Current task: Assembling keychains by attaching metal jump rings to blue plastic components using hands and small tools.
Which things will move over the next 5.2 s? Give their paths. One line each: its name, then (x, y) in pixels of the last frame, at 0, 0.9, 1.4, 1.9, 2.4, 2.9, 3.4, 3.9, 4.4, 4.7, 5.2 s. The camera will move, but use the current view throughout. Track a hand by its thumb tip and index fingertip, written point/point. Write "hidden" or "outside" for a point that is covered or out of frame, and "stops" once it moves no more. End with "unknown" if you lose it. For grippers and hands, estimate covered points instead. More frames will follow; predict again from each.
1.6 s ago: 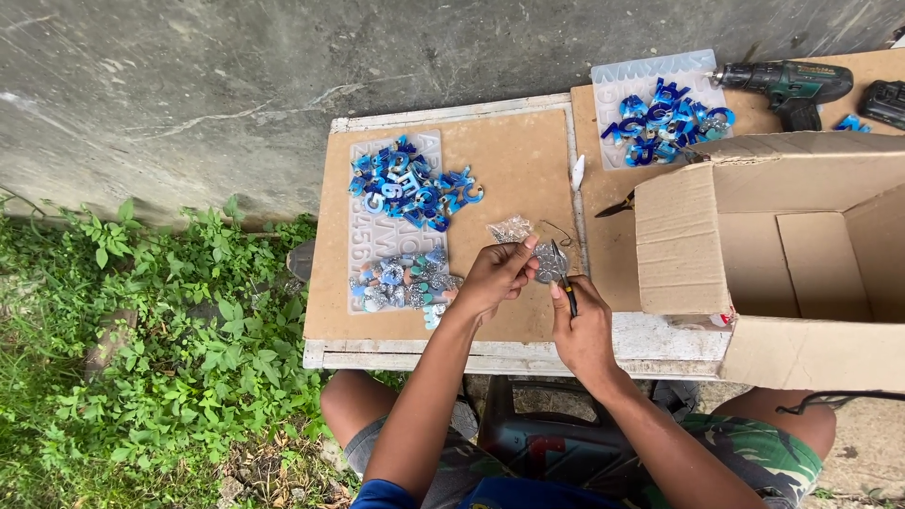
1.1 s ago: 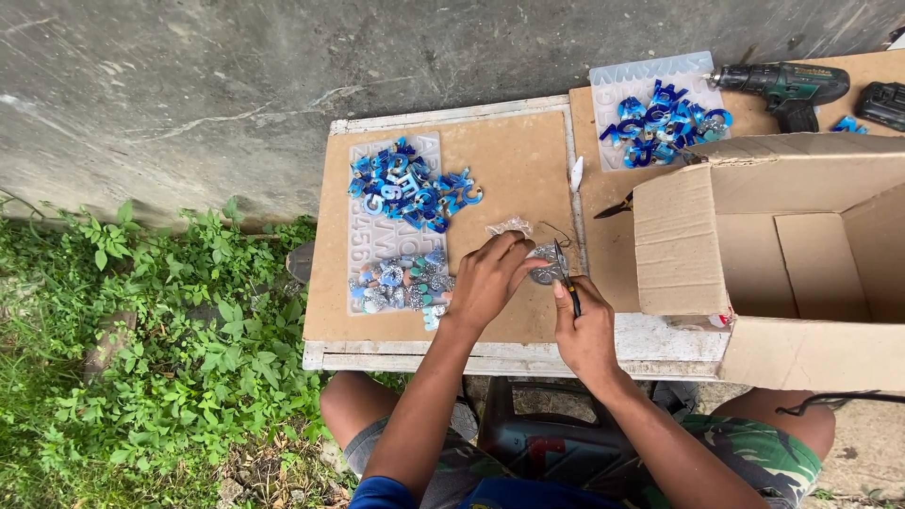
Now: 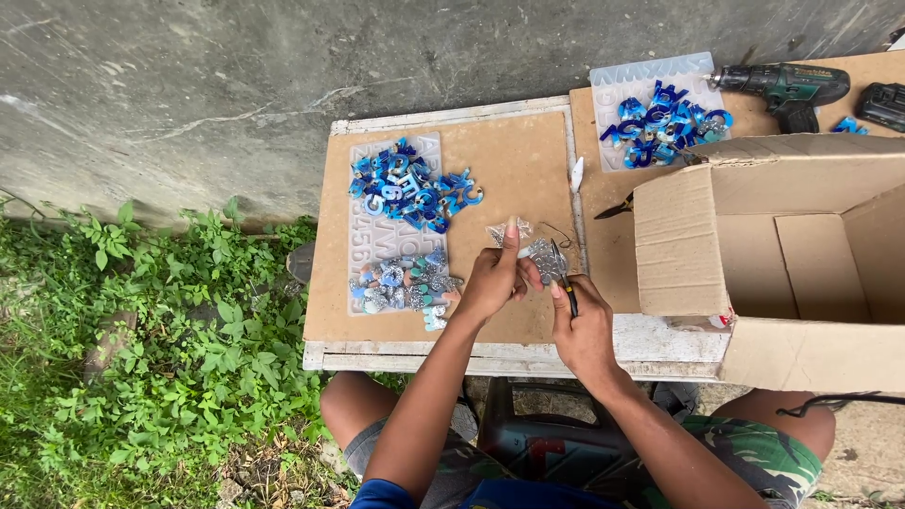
left hand: (514, 224)/(538, 279) (510, 224)/(542, 288) (537, 245)/(544, 267) (545, 265)/(542, 241) (544, 260)/(541, 258) (529, 248)/(535, 251) (536, 247)/(539, 254) (530, 234)/(541, 266) (546, 262)/(547, 246) (527, 251)/(544, 244) (531, 238)/(546, 256)

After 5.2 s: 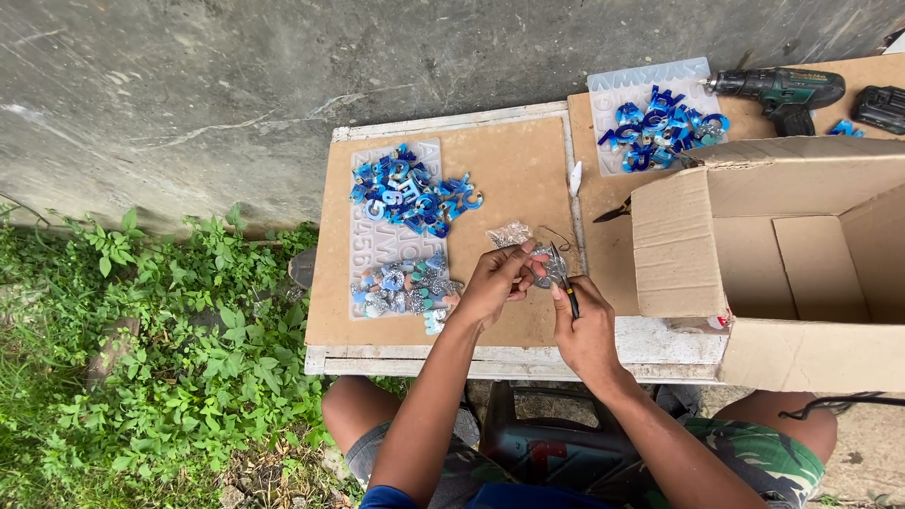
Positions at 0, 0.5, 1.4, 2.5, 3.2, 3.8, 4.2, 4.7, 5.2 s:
black and yellow pliers: (568, 290) (572, 288) (568, 290) (590, 271) (577, 279) (580, 283) (580, 283) (597, 267) (623, 265)
left hand: (530, 241)/(545, 259) (541, 256)/(541, 231) (541, 265)/(538, 254) (543, 260)/(536, 233) (532, 252)/(543, 283) (538, 270)/(546, 254) (540, 267)/(550, 255) (535, 260)/(544, 253) (540, 265)/(530, 264)
right hand: (557, 283)/(553, 302) (561, 284)/(557, 303) (556, 286)/(554, 306) (582, 277)/(575, 290) (574, 284)/(567, 291) (569, 277)/(577, 309) (573, 277)/(576, 304) (591, 271)/(587, 295) (598, 284)/(620, 289)

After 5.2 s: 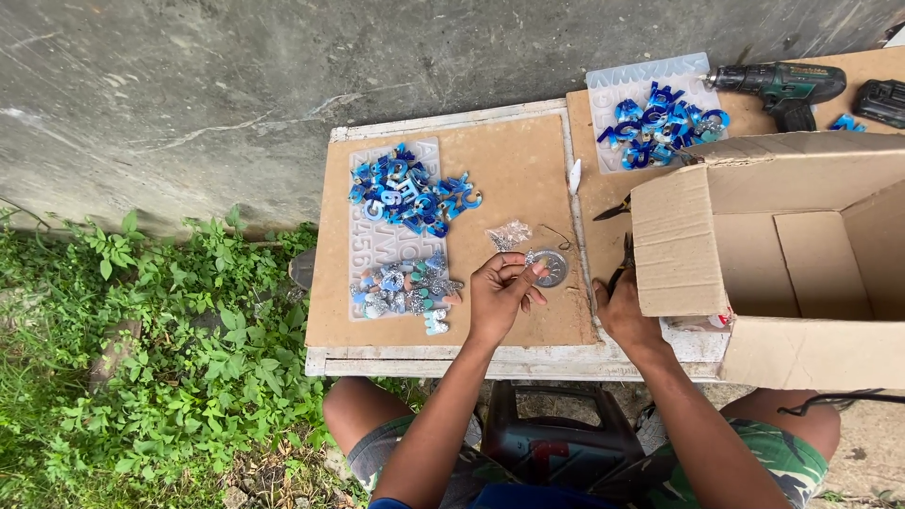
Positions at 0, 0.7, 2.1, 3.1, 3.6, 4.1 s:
black and yellow pliers: (624, 263) (616, 242) stops
white and silver glitter letter charm: (530, 262) (510, 268) stops
thin metal hook tool: (559, 235) (552, 231) (563, 275) stops
left hand: (540, 265)/(529, 264) (520, 271)/(511, 271) stops
right hand: (599, 283)/(621, 288) (562, 239)/(562, 228) (573, 279)/(570, 277) stops

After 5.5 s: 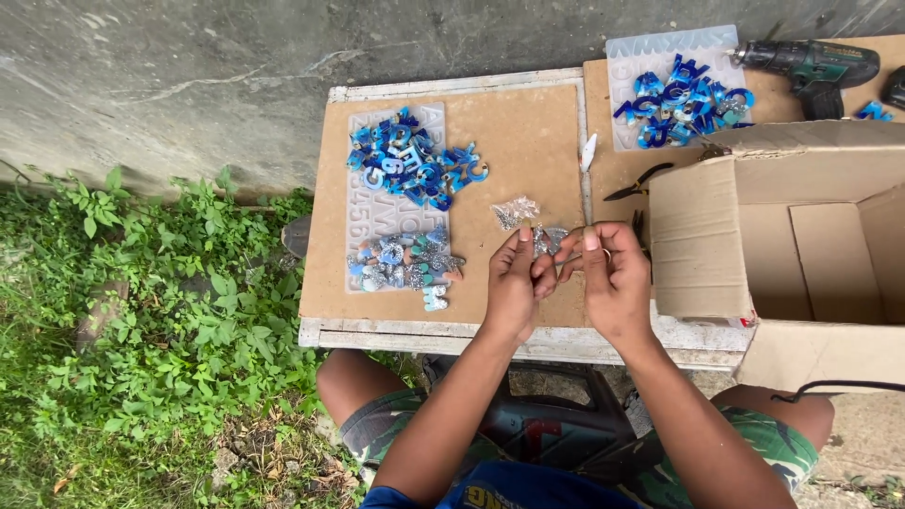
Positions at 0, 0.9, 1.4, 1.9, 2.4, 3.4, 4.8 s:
white and silver glitter letter charm: (540, 243) (551, 250) (551, 249) (551, 249) (538, 245) (527, 259) (546, 263)
thin metal hook tool: (577, 257) (577, 246) (577, 247) (577, 248) (589, 234) (574, 260) (572, 251)
left hand: (524, 231)/(544, 249) (534, 238)/(554, 260) (535, 237)/(563, 256) (534, 237)/(564, 253) (521, 235)/(544, 250) (514, 251)/(532, 261) (550, 261)/(547, 259)
right hand: (593, 235)/(582, 237) (593, 246)/(586, 244) (593, 247)/(585, 246) (592, 248)/(583, 247) (606, 238)/(599, 237) (577, 260)/(574, 264) (589, 264)/(587, 259)

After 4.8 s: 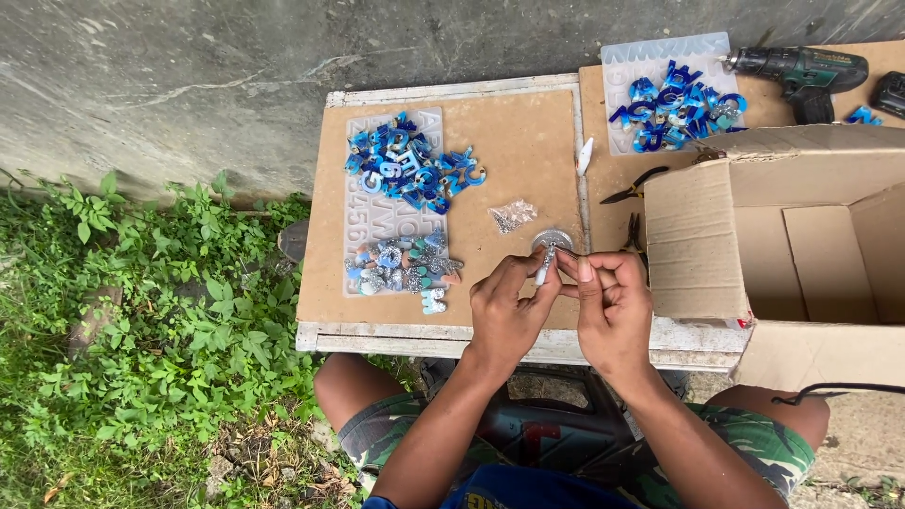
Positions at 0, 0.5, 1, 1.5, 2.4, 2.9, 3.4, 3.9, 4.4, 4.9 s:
white and silver glitter letter charm: (544, 266) (544, 264) (546, 265) (531, 242) (523, 257) (535, 251) stops
thin metal hook tool: (570, 254) (569, 255) (571, 254) (605, 240) (580, 238) (558, 245) stops
left hand: (548, 264)/(545, 262) (547, 262)/(544, 263) (549, 262)/(546, 263) (536, 245)/(539, 235) (517, 252)/(536, 258) (524, 245)/(543, 255) stops
right hand: (587, 267)/(585, 262) (587, 268)/(585, 261) (586, 267)/(584, 260) (615, 248)/(611, 239) (591, 241)/(584, 240) (573, 251)/(568, 248) stops

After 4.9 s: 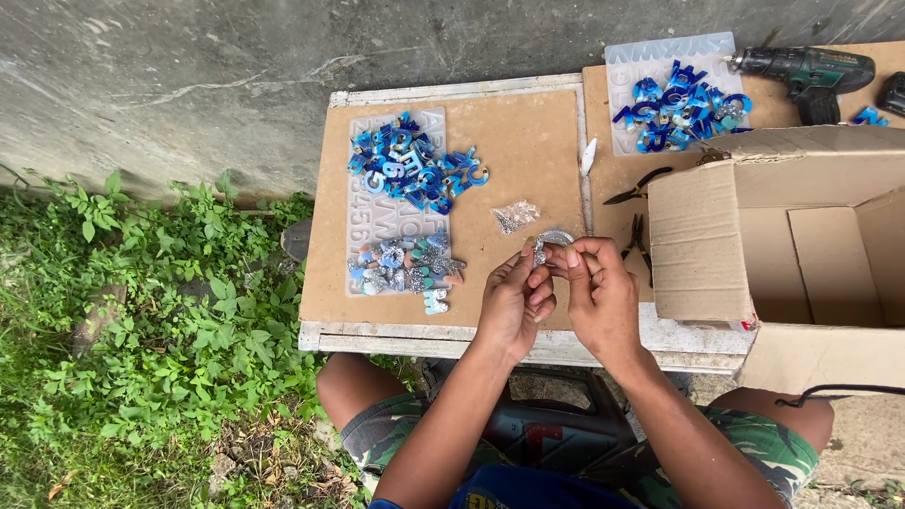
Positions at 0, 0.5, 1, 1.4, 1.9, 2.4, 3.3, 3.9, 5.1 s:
white and silver glitter letter charm: (539, 252) (515, 254) (522, 266) (555, 262) (566, 262) (653, 79) (684, 182) (689, 199) hidden
thin metal hook tool: (561, 246) (575, 271) hidden hidden hidden (537, 387) stops
left hand: (527, 248)/(547, 256) (502, 249)/(524, 252) (511, 260)/(535, 265) (547, 259)/(565, 267) (556, 264)/(563, 255) (527, 282)/(519, 261) (492, 397)/(476, 369) (489, 418)/(469, 389) (553, 277)/(538, 262)
right hand: (576, 255)/(572, 249) (575, 263)/(576, 261) (564, 273)/(559, 267) (552, 273)/(563, 260) (577, 259)/(575, 247) (665, 60)/(662, 49) (702, 179)/(687, 176) (698, 197)/(686, 197) (630, 74)/(640, 42)

